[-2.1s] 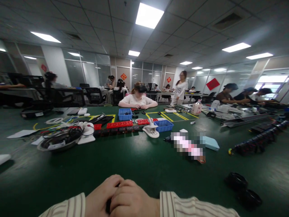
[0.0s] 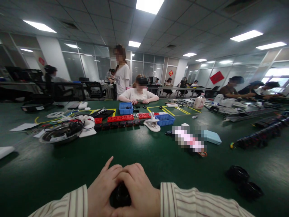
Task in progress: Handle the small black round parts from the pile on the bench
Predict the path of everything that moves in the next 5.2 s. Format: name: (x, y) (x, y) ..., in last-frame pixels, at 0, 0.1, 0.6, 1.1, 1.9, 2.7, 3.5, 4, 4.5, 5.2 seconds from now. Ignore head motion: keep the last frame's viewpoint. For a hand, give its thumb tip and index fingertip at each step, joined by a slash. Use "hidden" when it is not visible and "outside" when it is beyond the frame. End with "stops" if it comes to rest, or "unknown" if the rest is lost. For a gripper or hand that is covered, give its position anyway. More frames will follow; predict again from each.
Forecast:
black round plastic part: (121, 196) (121, 195) (117, 201) (121, 199) (121, 197) (121, 199) (122, 201) (118, 202) (121, 203) (121, 207)
left hand: (126, 212)/(130, 182) (126, 207)/(128, 186) outside/(132, 185) (123, 212)/(127, 193) (124, 212)/(128, 189) (126, 210)/(128, 191) outside/(131, 190) outside/(129, 201) outside/(133, 187) outside/(135, 189)
right hand: outside/(115, 183) (109, 215)/(118, 185) outside/(109, 210) (110, 216)/(117, 192) (110, 216)/(119, 190) outside/(118, 192) outside/(116, 193) outside/(111, 215) outside/(117, 197) outside/(112, 195)

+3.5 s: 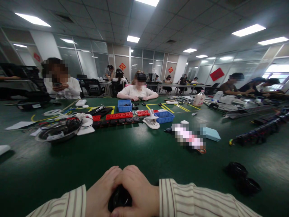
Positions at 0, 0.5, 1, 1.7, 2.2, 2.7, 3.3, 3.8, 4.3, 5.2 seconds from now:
black round plastic part: (120, 198) (116, 200) (119, 200) (119, 204) (116, 200) (118, 201) (115, 201) (115, 200) (118, 200) (119, 198)
left hand: outside/(129, 187) outside/(127, 198) (122, 215)/(132, 184) outside/(133, 186) outside/(128, 195) (125, 214)/(128, 190) outside/(132, 187) (120, 216)/(126, 198) outside/(129, 187) (124, 210)/(130, 183)
right hand: outside/(114, 191) outside/(109, 213) outside/(115, 195) outside/(110, 193) outside/(111, 208) outside/(116, 191) outside/(107, 204) (110, 216)/(110, 201) outside/(112, 188) outside/(117, 188)

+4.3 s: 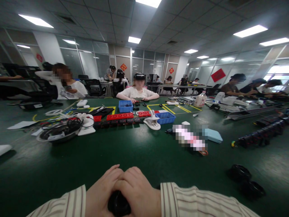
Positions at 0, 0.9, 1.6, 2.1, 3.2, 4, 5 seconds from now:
left hand: outside/(130, 189) (124, 213)/(131, 185) outside/(132, 183) outside/(128, 199) outside/(131, 193) outside/(125, 199) outside/(125, 200)
right hand: outside/(113, 191) outside/(118, 191) outside/(108, 196) outside/(109, 206) outside/(108, 212) outside/(110, 210) outside/(109, 215)

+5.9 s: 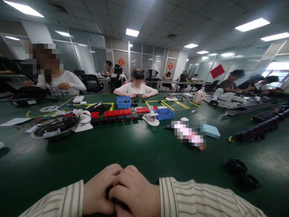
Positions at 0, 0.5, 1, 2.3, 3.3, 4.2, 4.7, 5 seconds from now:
black round plastic part: (115, 197) (117, 196) (113, 196) (117, 194) (118, 194) (117, 196) (117, 203) (117, 195)
left hand: (121, 207)/(124, 193) outside/(124, 188) (119, 209)/(126, 189) (122, 207)/(126, 183) (122, 207)/(124, 186) (120, 209)/(125, 188) outside/(133, 181) (124, 207)/(127, 186)
right hand: (112, 213)/(111, 199) outside/(118, 188) (116, 216)/(106, 204) outside/(113, 184) outside/(116, 184) outside/(115, 191) outside/(104, 199) outside/(117, 186)

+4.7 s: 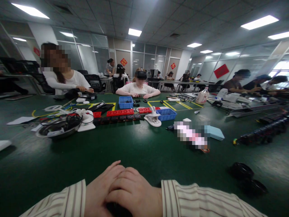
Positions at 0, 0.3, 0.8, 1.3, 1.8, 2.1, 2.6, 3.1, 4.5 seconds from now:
black round plastic part: (118, 205) (119, 197) (119, 201) (119, 195) (118, 205) (120, 199) (119, 204) (115, 201) (119, 198)
left hand: outside/(135, 182) (126, 208)/(129, 187) (122, 216)/(133, 182) (124, 210)/(126, 190) outside/(134, 177) (130, 211)/(131, 185) outside/(135, 180) outside/(130, 190) (127, 212)/(131, 184)
right hand: outside/(106, 200) outside/(118, 187) outside/(110, 195) outside/(116, 187) outside/(106, 200) outside/(116, 186) outside/(108, 194) outside/(111, 202) outside/(117, 187)

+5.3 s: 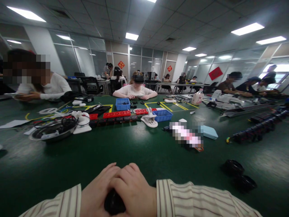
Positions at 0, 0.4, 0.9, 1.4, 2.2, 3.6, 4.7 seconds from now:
black round plastic part: (115, 202) (111, 202) (115, 204) (111, 200) (109, 210) (110, 212) (120, 195)
left hand: outside/(130, 184) outside/(123, 200) outside/(130, 184) outside/(129, 188) outside/(128, 191) outside/(128, 185) unknown
right hand: outside/(110, 189) outside outside/(111, 191) outside/(104, 215) outside outside/(99, 205) (121, 209)/(122, 183)

